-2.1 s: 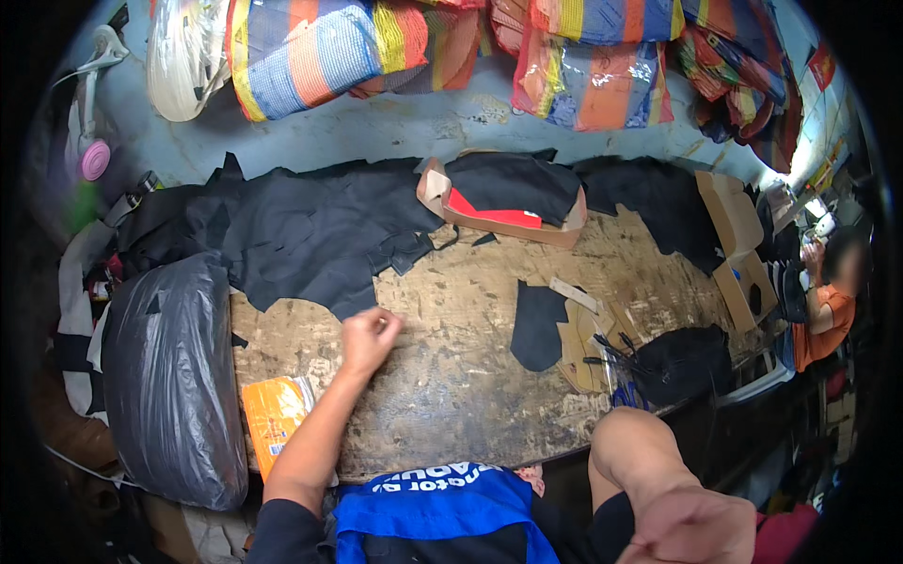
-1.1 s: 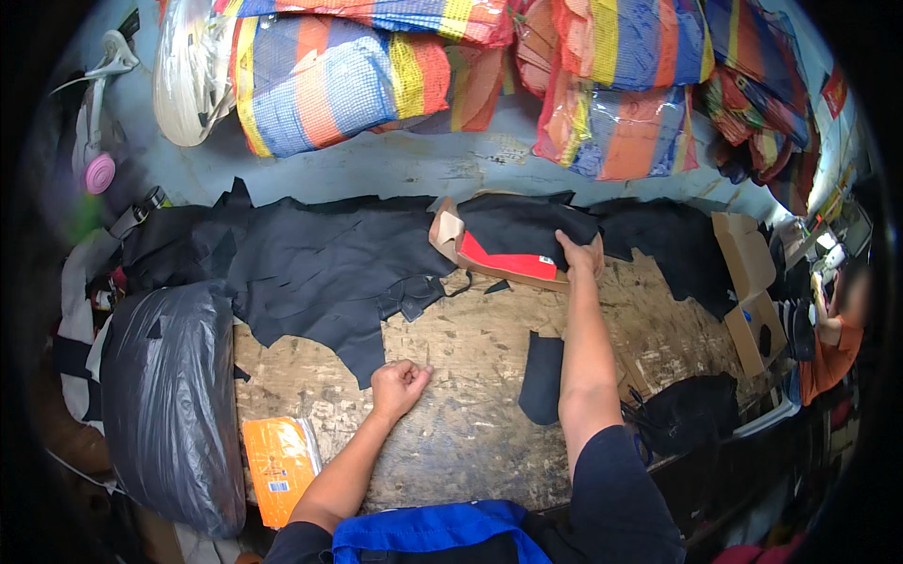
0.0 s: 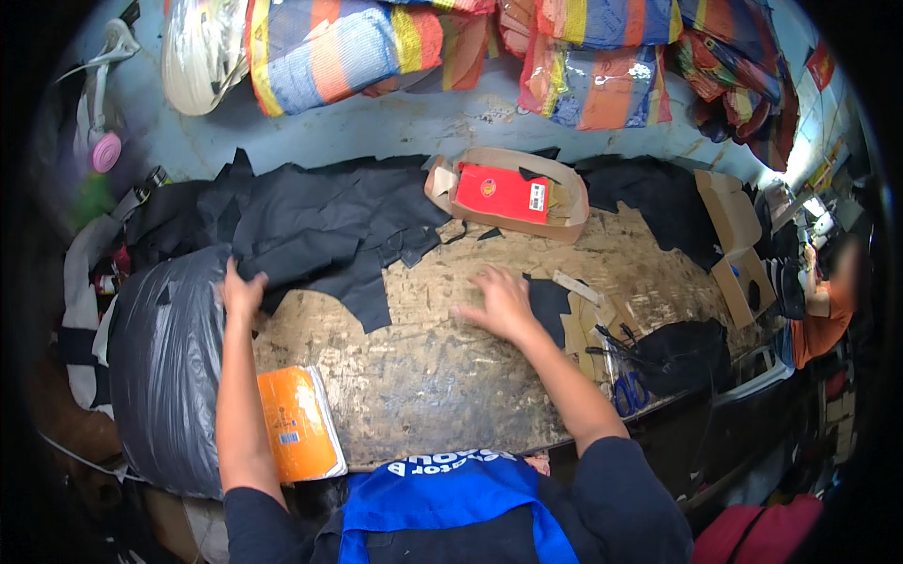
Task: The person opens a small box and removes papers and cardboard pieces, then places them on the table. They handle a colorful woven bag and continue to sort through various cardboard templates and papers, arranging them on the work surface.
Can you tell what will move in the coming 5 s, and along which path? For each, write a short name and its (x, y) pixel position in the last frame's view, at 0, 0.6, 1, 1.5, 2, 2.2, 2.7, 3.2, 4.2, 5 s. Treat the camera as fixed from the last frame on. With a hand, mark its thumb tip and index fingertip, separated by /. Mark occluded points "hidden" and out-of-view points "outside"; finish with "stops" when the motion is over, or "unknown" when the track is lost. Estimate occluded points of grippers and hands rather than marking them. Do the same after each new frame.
shallow cardboard box: (508, 195) (510, 190) (494, 222) (454, 325) stops
red notebook: (502, 193) (502, 193) (502, 193) (447, 333) (447, 298) (411, 253) (310, 235) (272, 305) stops
orange notebook: (296, 423) (296, 423) (296, 423) (296, 423) (296, 423) (296, 423) (296, 423) (296, 423) (304, 342) (460, 317)
blue-white ballpoint pen: hidden hidden hidden hidden (465, 353) (465, 353) (456, 363) (467, 406) (438, 414) (465, 414)
left hand: (265, 276)/(234, 252) (348, 255)/(332, 240) (352, 237)/(337, 231) (433, 328)/(420, 299) (416, 291)/(412, 276) (368, 252)/(368, 236) (263, 248)/(269, 245) (317, 360)/(282, 336) (288, 366)/(273, 314) (460, 285)/(456, 280)
right hand: (456, 313)/(475, 279) (530, 238)/(538, 223) (533, 285)/(532, 277) (505, 390)/(510, 363) (550, 265)/(545, 260) (568, 266)/(563, 265) (483, 355)/(475, 348) (498, 409)/(487, 401) (449, 418)/(447, 409) (496, 362)/(514, 340)

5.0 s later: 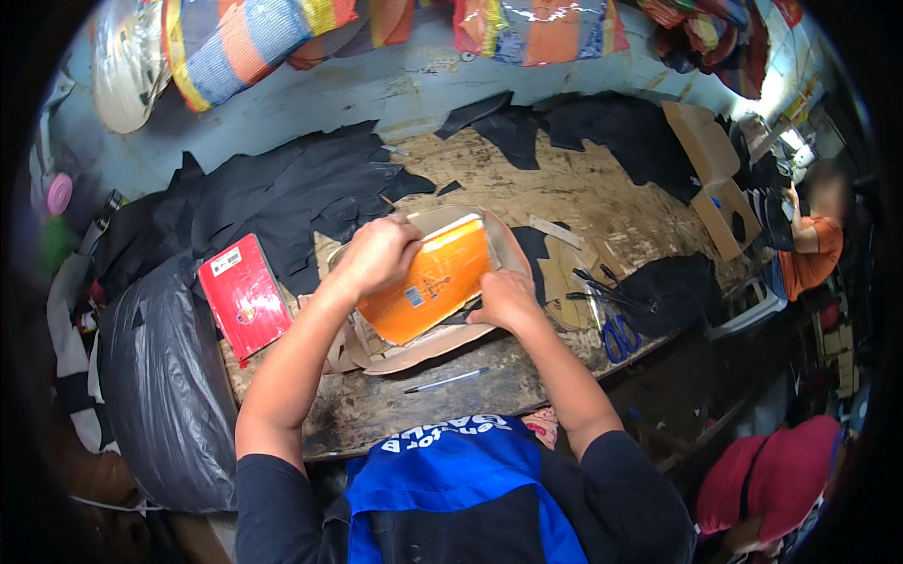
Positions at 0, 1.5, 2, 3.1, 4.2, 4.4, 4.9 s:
shallow cardboard box: (435, 293) (435, 293) (435, 293) (435, 293) (411, 260) (392, 232) (392, 235)
orange notebook: (426, 279) (280, 290) (250, 291) stops
cardboard strip and tan templates: (560, 250) (560, 250) (560, 250) (560, 250) (560, 250) (557, 249) (556, 223)
cream templates with dashed edges: hidden (409, 298) (414, 300) (423, 312) (392, 254) stops
left hand: (419, 246)/(415, 241) (269, 278)/(310, 259) (343, 311)/(335, 293) (364, 319)/(356, 303) (403, 315)/(424, 294) (386, 286)/(403, 271) (530, 323)/(526, 285)
right hand: (472, 321)/(489, 295) (435, 305)/(412, 248) (458, 304)/(432, 267) (466, 313)/(456, 288) (599, 294)/(606, 291) (571, 262)/(584, 244) (563, 213)/(570, 201)

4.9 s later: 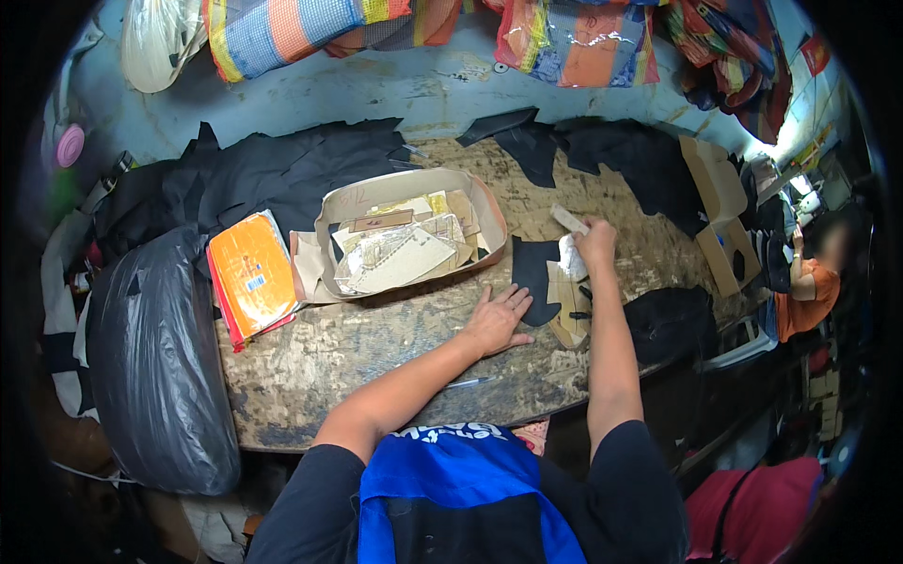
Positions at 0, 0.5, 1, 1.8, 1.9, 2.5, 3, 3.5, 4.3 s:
rounded black leather cutout: (535, 275) (535, 275) (535, 275) (513, 278) (469, 324) (409, 344) stops
cardboard strip and tan templates: (569, 243) (508, 211) (413, 248) stops
narrow white template strip: hidden hidden hidden (567, 258) (567, 253) (572, 171) (349, 261) stops
wide cream and brown templates: (570, 324) (570, 324) (570, 324) (570, 324) (570, 324) (570, 324) (570, 324) (536, 312) (477, 305)
left hand: (531, 338)/(531, 300) (511, 297)/(494, 265) (350, 194)/(335, 178) (482, 318)/(486, 280) (429, 337)/(438, 299) (490, 377)/(493, 354) (485, 385)/(489, 366) (476, 387)/(481, 370) (467, 337)/(474, 324)
right hand: (574, 233)/(582, 223) (528, 174)/(531, 163) (470, 234)/(479, 212) (574, 281)/(606, 260) (573, 280)/(601, 266) (560, 197)/(565, 191) (488, 278)/(508, 235) (536, 332)/(544, 273) (485, 291)/(484, 281)

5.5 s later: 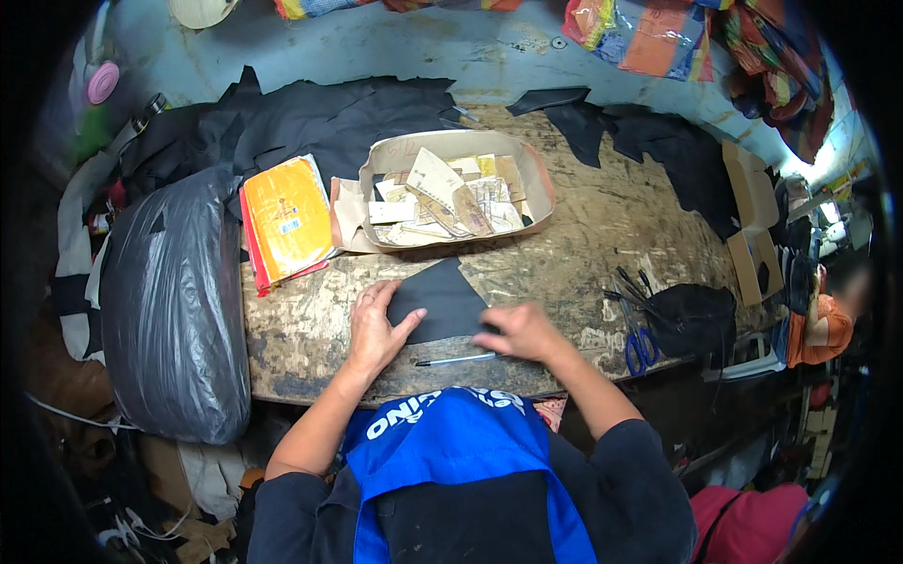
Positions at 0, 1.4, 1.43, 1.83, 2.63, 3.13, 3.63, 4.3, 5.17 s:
shallow cardboard box: (451, 192) (488, 213) (489, 207) (589, 173) (621, 135) stops
grey ballpoint pen: (468, 114) (468, 114) (468, 114) (468, 114) (466, 113) (525, 112) (434, 123) outside hidden
left hand: (420, 314)/(395, 278) (404, 242)/(392, 222) (409, 240)/(399, 221) (524, 179)/(514, 152) (415, 264)/(403, 248) (408, 255)/(403, 249) (417, 267)/(412, 250) (407, 253)/(406, 246) (410, 254)/(411, 247)
right hand: (473, 346)/(484, 321) (521, 261)/(513, 233) (524, 263)/(515, 236) (614, 248)/(607, 228) (472, 120)/(478, 115) (550, 113)/(551, 115) (455, 100)/(461, 104) unknown

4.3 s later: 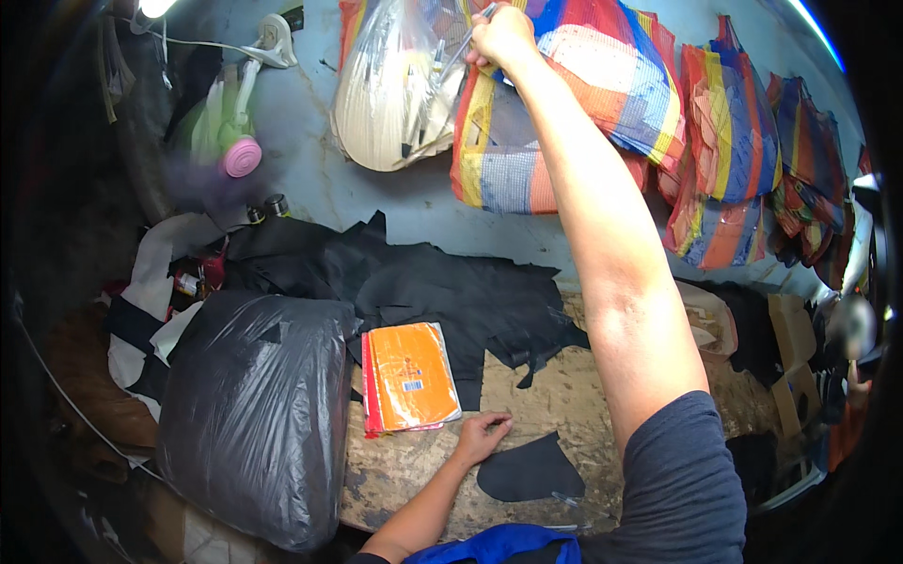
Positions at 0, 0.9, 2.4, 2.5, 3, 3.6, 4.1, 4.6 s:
grey ballpoint pen: (463, 45) (446, 30) hidden hidden hidden hidden hidden hidden
colorful striped woven bag: (614, 78) (614, 78) (614, 78) (614, 78) (614, 78) (596, 66) (605, 1) (581, 6)
left hand: (510, 423)/(509, 417) (512, 424)/(512, 418) (507, 420)/(504, 417) (510, 413)/(507, 410) (558, 178)/(550, 167) (601, 82)/(579, 89) outside outside

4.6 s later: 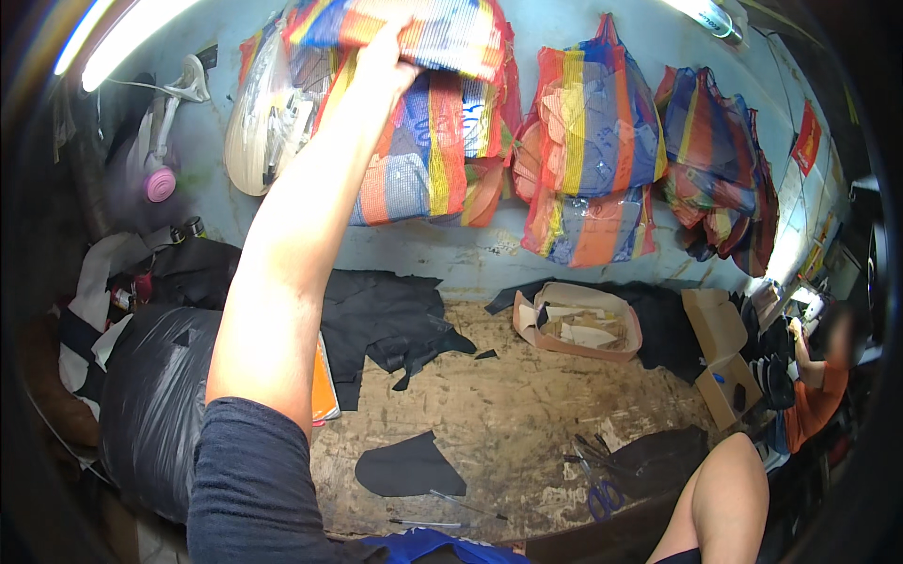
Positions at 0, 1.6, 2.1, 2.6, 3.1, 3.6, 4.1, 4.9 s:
rounded black leather cutout: (409, 467) (409, 467) (409, 467) (409, 467) (413, 468) (520, 418) (379, 302) hidden
clear pen with black cap: (467, 505) (467, 505) (448, 495) (471, 483) (446, 460) (556, 394) (416, 283) (462, 420)
colorful striped woven bag: (409, 31) (400, 377) (400, 377) (400, 377) (400, 377) (406, 370) (415, 448) (421, 454)
left hand: (404, 14)/(404, 12) (382, 448)/(358, 425) outside/(353, 548) unknown

